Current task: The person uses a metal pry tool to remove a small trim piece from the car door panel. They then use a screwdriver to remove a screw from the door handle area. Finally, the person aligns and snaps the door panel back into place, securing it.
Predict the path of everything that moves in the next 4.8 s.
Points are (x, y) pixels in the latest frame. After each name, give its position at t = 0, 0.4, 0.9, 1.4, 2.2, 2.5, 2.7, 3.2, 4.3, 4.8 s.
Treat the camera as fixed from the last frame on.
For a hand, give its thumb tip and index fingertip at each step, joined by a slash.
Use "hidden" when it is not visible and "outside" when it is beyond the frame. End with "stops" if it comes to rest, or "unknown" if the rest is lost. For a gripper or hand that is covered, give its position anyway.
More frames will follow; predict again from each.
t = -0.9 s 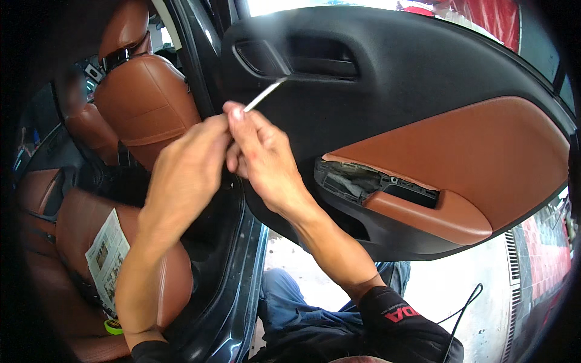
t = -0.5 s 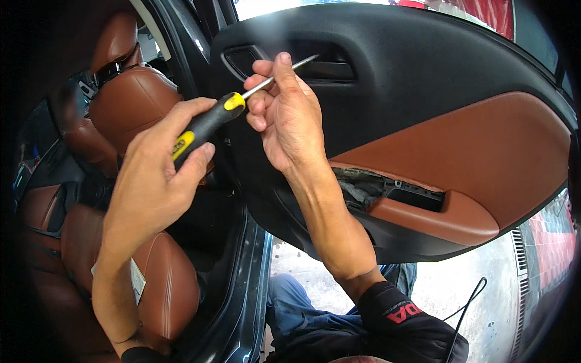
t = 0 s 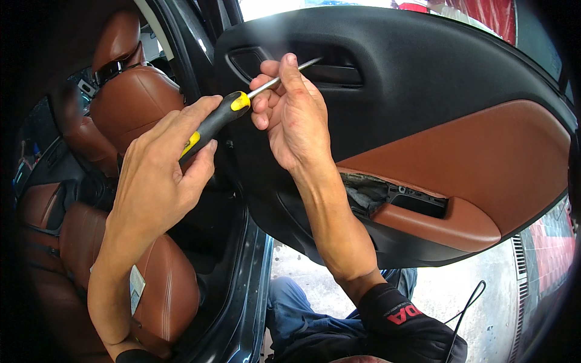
black and yellow screwdriver: (235, 105) (241, 109) (237, 111) (238, 109) (235, 109) (232, 99) (227, 86) (222, 77) (221, 75) (231, 88)
left hand: (205, 148)/(211, 105) (217, 150)/(215, 114) (213, 154)/(217, 113) (209, 153)/(213, 106) (208, 152)/(214, 106) (190, 140)/(212, 86) (182, 113)/(234, 70) (173, 111)/(221, 60) (153, 102)/(159, 57) (175, 92)/(173, 52)
right hand: (299, 55)/(266, 68) (304, 55)/(270, 72) (299, 56)/(267, 74) (299, 57)/(267, 73) (298, 55)/(267, 71) (302, 54)/(269, 66) (311, 53)/(277, 57) (314, 56)/(279, 51) (315, 55)/(280, 49) (320, 56)/(286, 55)

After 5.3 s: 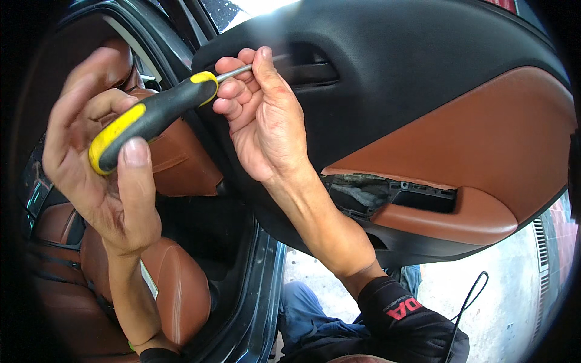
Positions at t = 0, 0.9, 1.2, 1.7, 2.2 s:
left hand: (106, 126)/(95, 58) (145, 126)/(138, 108) (152, 135)/(125, 107) (147, 128)/(135, 102) (128, 100)/(120, 77)
right hand: (281, 50)/(246, 55) (271, 51)/(241, 61) (272, 52)/(244, 58) (273, 53)/(244, 65) (266, 55)/(239, 64)

